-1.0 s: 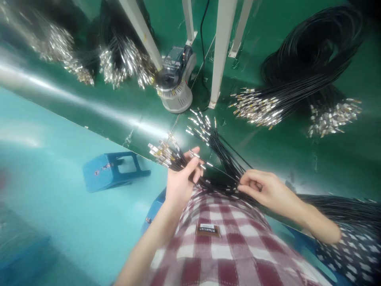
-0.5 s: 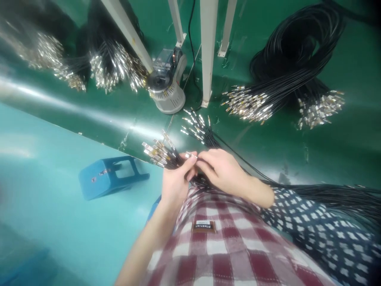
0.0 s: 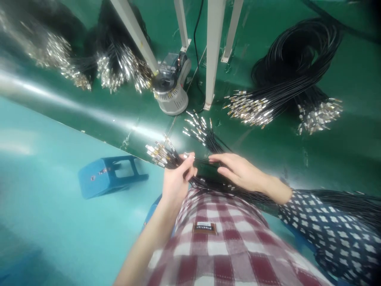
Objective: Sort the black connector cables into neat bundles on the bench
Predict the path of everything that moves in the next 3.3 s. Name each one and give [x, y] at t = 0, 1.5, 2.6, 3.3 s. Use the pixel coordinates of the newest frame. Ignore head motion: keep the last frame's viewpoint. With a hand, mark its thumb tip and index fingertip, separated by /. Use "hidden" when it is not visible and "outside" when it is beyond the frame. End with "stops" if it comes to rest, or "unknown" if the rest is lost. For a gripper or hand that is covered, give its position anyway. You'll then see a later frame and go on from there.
single black connector cable: hidden [207, 153] [215, 165] [224, 167]
left hand: [195, 156]/[188, 158] [182, 155]/[180, 172] [192, 154]/[189, 164] [191, 156]/[189, 163]
right hand: [218, 171]/[212, 164] [216, 158]/[216, 159] [226, 166]/[222, 168] [253, 159]/[243, 164]

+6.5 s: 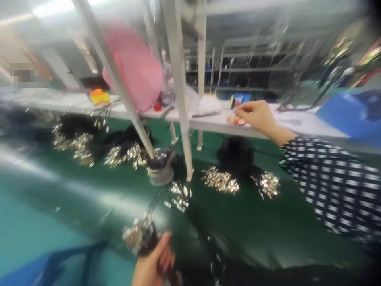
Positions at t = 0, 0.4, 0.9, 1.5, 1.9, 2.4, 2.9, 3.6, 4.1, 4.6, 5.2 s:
bundle of black connector cables: [149, 245] [153, 249] [156, 247] [144, 251] [148, 242] [158, 232] [158, 234] [155, 235] [152, 236] [156, 234] [157, 235]
single black connector cable: hidden [197, 241] [187, 239] hidden hidden hidden hidden hidden hidden hidden hidden
single black connector cable: hidden hidden hidden [188, 219] [182, 224] [187, 240] [186, 242] [182, 246] hidden hidden hidden
single black connector cable: hidden hidden hidden hidden hidden hidden hidden hidden [189, 215] [176, 229] [187, 240]
left hand: [171, 233]/[170, 242] [171, 234]/[174, 235] [175, 239]/[177, 232] [152, 235]/[154, 253] [162, 231]/[162, 230] [175, 225]/[173, 228] [176, 225]/[172, 231] [167, 227]/[168, 232] [161, 225]/[163, 237] [169, 224]/[171, 224] [176, 228]/[170, 232]
right hand: [233, 116]/[231, 118] [196, 241]/[196, 255] [188, 242]/[189, 259] [190, 226]/[190, 229] [183, 225]/[184, 228] [190, 245]/[192, 247] [185, 247]/[187, 243] [185, 249]/[185, 254] [188, 218]/[188, 219] [172, 230]/[176, 234] [192, 248]/[194, 257]

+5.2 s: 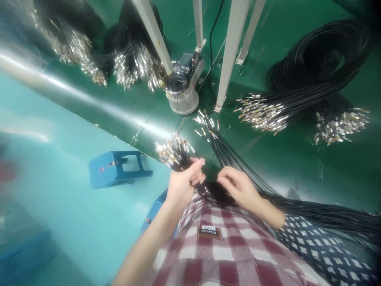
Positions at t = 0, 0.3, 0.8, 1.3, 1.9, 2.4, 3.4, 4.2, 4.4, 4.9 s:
bundle of black connector cables: [183, 164] [184, 165] [183, 165] [185, 162] [185, 162] [184, 163] [185, 156] [196, 158] [200, 161] [201, 167]
single black connector cable: hidden hidden [215, 152] [221, 172] [216, 175] [209, 170] hidden hidden hidden hidden
left hand: [206, 163]/[198, 164] [206, 164]/[204, 156] [195, 158]/[199, 165] [205, 162]/[203, 156] [206, 162]/[203, 163] [198, 155]/[200, 158] [198, 151]/[201, 158] [217, 153]/[211, 161] [224, 158]/[218, 168] [225, 165]/[221, 177]
right hand: [220, 178]/[222, 185] [220, 177]/[222, 185] [214, 151]/[220, 155] [223, 176]/[221, 180] [217, 177]/[217, 183] [208, 172]/[209, 176] [208, 173]/[209, 183] [209, 186]/[211, 185] [216, 192]/[217, 193] [220, 191]/[220, 191]

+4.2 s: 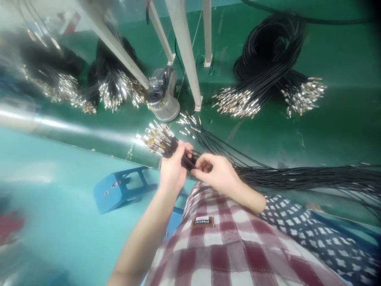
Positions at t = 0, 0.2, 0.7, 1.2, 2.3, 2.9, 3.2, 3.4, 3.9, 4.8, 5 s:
bundle of black connector cables: [174, 149] [177, 150] [177, 154] [178, 153] [161, 152] [166, 149] [166, 149] [164, 152] [164, 153] stops
single black connector cable: hidden hidden hidden hidden [194, 149] [199, 155] [192, 152] [198, 159] [191, 154] stops
left hand: [187, 139]/[187, 149] [190, 141]/[191, 152] [190, 145]/[193, 157] [193, 149]/[195, 160] [173, 145]/[174, 141] [185, 144]/[182, 145] [185, 147]/[183, 147] [183, 147]/[179, 148] [181, 147]/[182, 150] [184, 148]/[180, 154] [184, 148]/[180, 155]
right hand: [193, 172]/[196, 171] [201, 176]/[203, 177] [204, 173]/[204, 174] [211, 175]/[214, 176] [190, 150]/[192, 155] [203, 161]/[204, 165] [192, 157]/[193, 156] [200, 164]/[202, 166] [186, 156]/[191, 163] stops

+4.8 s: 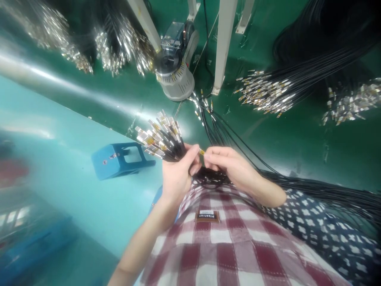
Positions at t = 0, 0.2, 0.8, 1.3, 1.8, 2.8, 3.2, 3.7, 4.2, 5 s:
bundle of black connector cables: [176, 152] [176, 152] [172, 150] [177, 147] [163, 147] [169, 147] [169, 151] [176, 148] [168, 148] [176, 150]
single black connector cable: [205, 155] [206, 155] [211, 162] [204, 156] hidden hidden hidden hidden hidden hidden
single black connector cable: hidden hidden hidden hidden [207, 128] [220, 168] [220, 172] [222, 166] [221, 172] hidden
left hand: [201, 147]/[194, 153] [201, 146]/[194, 154] [197, 144]/[190, 151] [195, 142]/[195, 148] [176, 141]/[180, 158] [190, 140]/[191, 140] [187, 142]/[193, 144] [202, 149]/[199, 144] [182, 139]/[189, 134] [197, 147]/[201, 140]
right hand: [203, 157]/[209, 170] [203, 156]/[207, 165] [211, 164]/[213, 175] [205, 157]/[205, 167] [204, 131]/[209, 128] [238, 191]/[237, 191] [234, 192]/[233, 191] [228, 178]/[227, 179] [234, 189]/[231, 185] [211, 166]/[213, 170]

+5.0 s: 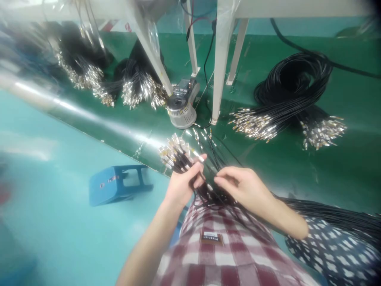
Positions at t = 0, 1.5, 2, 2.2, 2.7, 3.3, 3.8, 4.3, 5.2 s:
bundle of black connector cables: [185, 165] [177, 165] [178, 161] [174, 164] [172, 161] [175, 167] [178, 171] [174, 170] [173, 164]
single black connector cable: [214, 172] [216, 186] [198, 174] hidden hidden hidden hidden hidden hidden
single black connector cable: hidden hidden hidden hidden [205, 159] [214, 173] [206, 175] [212, 179] hidden
left hand: [202, 163]/[204, 158] [194, 158]/[195, 157] [191, 157]/[194, 162] [182, 156]/[184, 167] [182, 156]/[181, 168] [185, 159]/[188, 167] [199, 168]/[193, 173] [191, 165]/[189, 169] [182, 156]/[184, 165]
right hand: [213, 179]/[215, 184] [230, 213]/[234, 211] [203, 180]/[205, 188] [211, 183]/[211, 192] [201, 159]/[203, 163] [218, 183]/[217, 189] [203, 179]/[206, 183] [223, 190]/[220, 190] [204, 154]/[206, 154]

